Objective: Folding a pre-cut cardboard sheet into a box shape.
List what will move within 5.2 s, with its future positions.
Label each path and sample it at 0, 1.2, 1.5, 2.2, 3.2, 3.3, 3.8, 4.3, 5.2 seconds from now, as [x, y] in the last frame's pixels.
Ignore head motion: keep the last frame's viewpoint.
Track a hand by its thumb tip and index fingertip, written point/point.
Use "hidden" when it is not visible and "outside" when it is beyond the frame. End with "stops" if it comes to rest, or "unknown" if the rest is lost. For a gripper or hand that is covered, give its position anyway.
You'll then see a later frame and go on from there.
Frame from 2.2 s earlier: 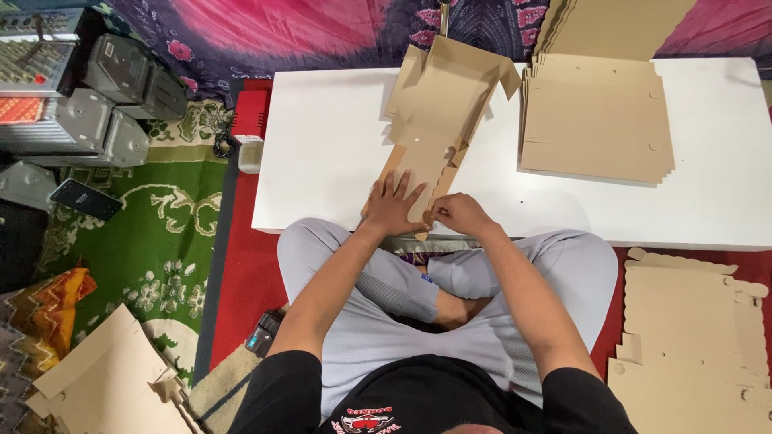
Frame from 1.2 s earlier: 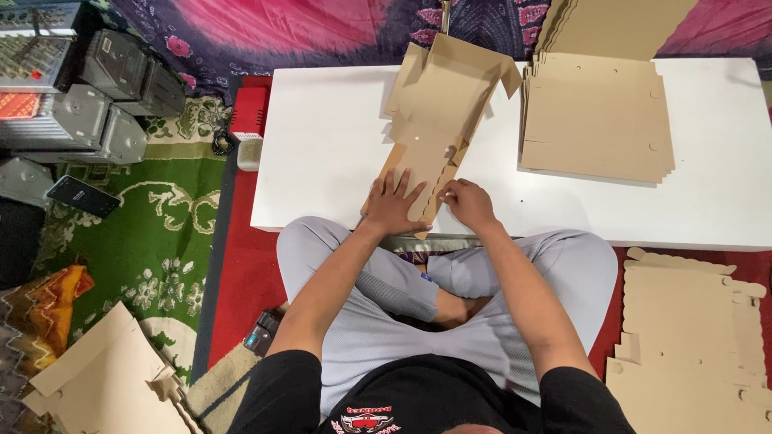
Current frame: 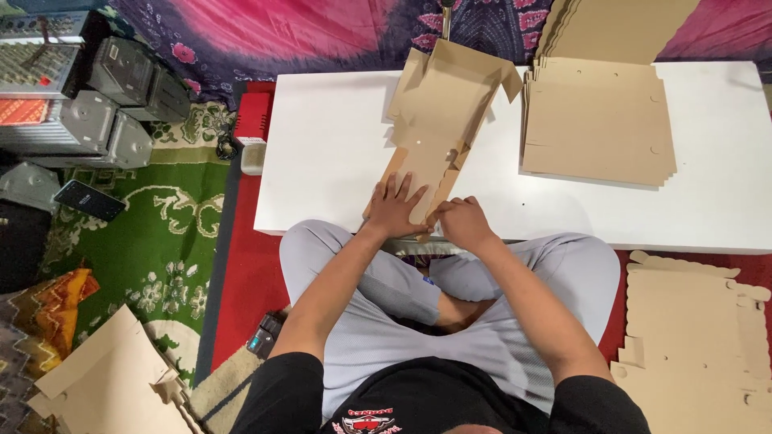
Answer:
right hand: [442, 219]/[437, 220] [447, 220]/[438, 215] [460, 201]/[450, 184] [451, 216]/[441, 204] [467, 202]/[453, 181] [464, 204]/[451, 183] [452, 231]/[435, 219] [462, 202]/[450, 180] [462, 211]/[448, 191]

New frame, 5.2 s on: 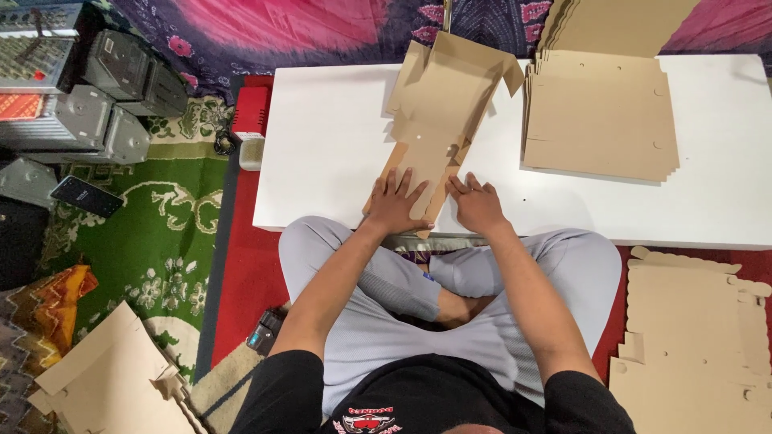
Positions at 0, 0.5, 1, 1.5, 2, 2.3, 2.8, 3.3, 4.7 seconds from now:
right hand: [462, 206]/[448, 186] [454, 224]/[441, 207] [462, 225]/[441, 209] [465, 201]/[451, 180] [451, 232]/[439, 222] [459, 211]/[443, 195] [465, 198]/[452, 174] [456, 202]/[443, 189] [443, 206]/[450, 203]

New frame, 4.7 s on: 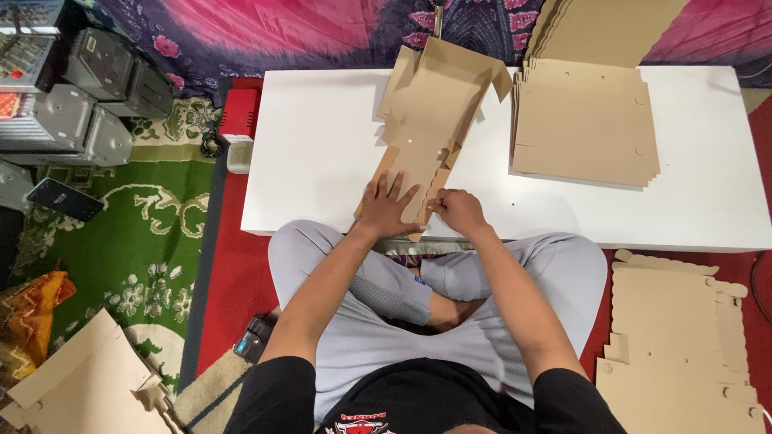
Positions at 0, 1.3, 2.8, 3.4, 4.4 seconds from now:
partly folded brown cardboard box blank: [425, 134] [424, 135] [425, 135] [427, 139] [440, 147]
left hand: [426, 228]/[418, 185] [425, 228]/[419, 186] [425, 231]/[419, 187] [426, 229]/[422, 191] [415, 209]/[418, 189]
right hand: [434, 210]/[441, 207] [434, 214]/[440, 213] [426, 225]/[434, 222] [448, 203]/[450, 193] [424, 214]/[427, 186]

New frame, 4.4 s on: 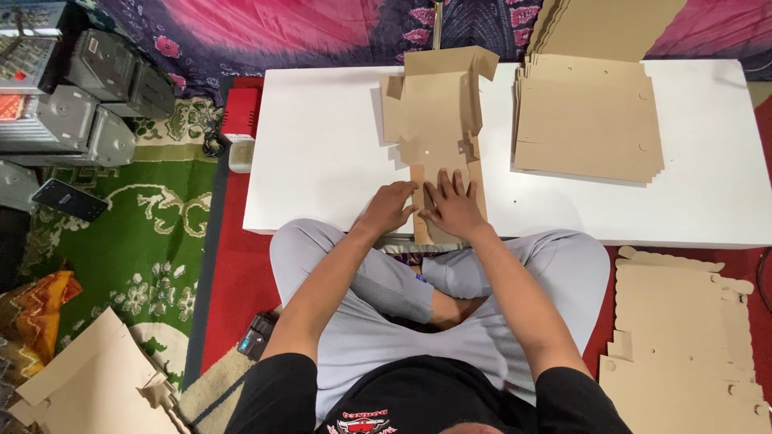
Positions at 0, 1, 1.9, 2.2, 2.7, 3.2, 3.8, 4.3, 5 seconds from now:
left hand: [415, 206]/[418, 186] [413, 198]/[410, 179] [411, 216]/[411, 211] [417, 234]/[413, 224] [428, 258]/[418, 246] [430, 256]/[417, 244] [431, 256]/[418, 243] [430, 253]/[418, 242] [424, 234]/[418, 216]
right hand: [423, 211]/[426, 183] [416, 230]/[420, 194] [417, 231]/[421, 194] [421, 229]/[422, 195] [420, 231]/[423, 197] [419, 231]/[422, 197] [419, 230]/[421, 192] [421, 229]/[423, 195] [425, 226]/[425, 192]

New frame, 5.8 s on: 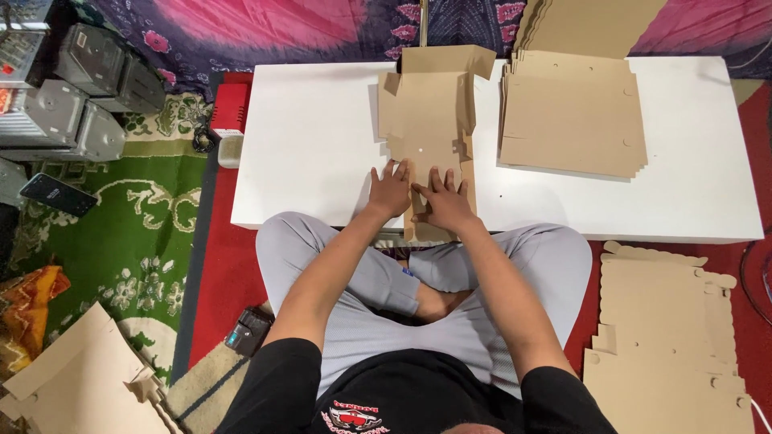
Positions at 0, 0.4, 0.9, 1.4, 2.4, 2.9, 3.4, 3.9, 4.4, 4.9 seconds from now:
left hand: [405, 189]/[407, 171] [406, 204]/[407, 185] [408, 243]/[408, 220] [411, 228]/[407, 205] [408, 202]/[409, 182] [412, 232]/[407, 210] [412, 238]/[408, 220] [404, 209]/[407, 191] [406, 219]/[409, 181] [407, 222]/[409, 173]

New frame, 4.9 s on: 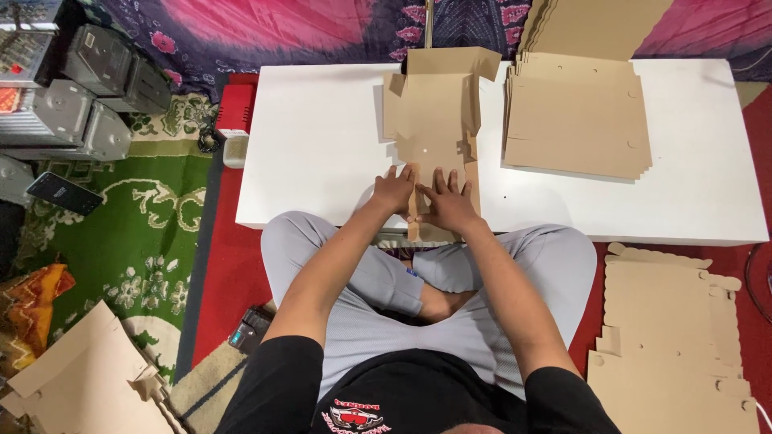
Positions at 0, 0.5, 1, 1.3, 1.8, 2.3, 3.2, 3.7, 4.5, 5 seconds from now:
left hand: [410, 222]/[412, 174] [406, 219]/[416, 179] [406, 209]/[419, 183] [409, 205]/[413, 179] [410, 219]/[412, 209] [407, 234]/[413, 221] [411, 215]/[393, 192] [411, 187]/[378, 169] [408, 166]/[373, 157] [414, 212]/[382, 172]

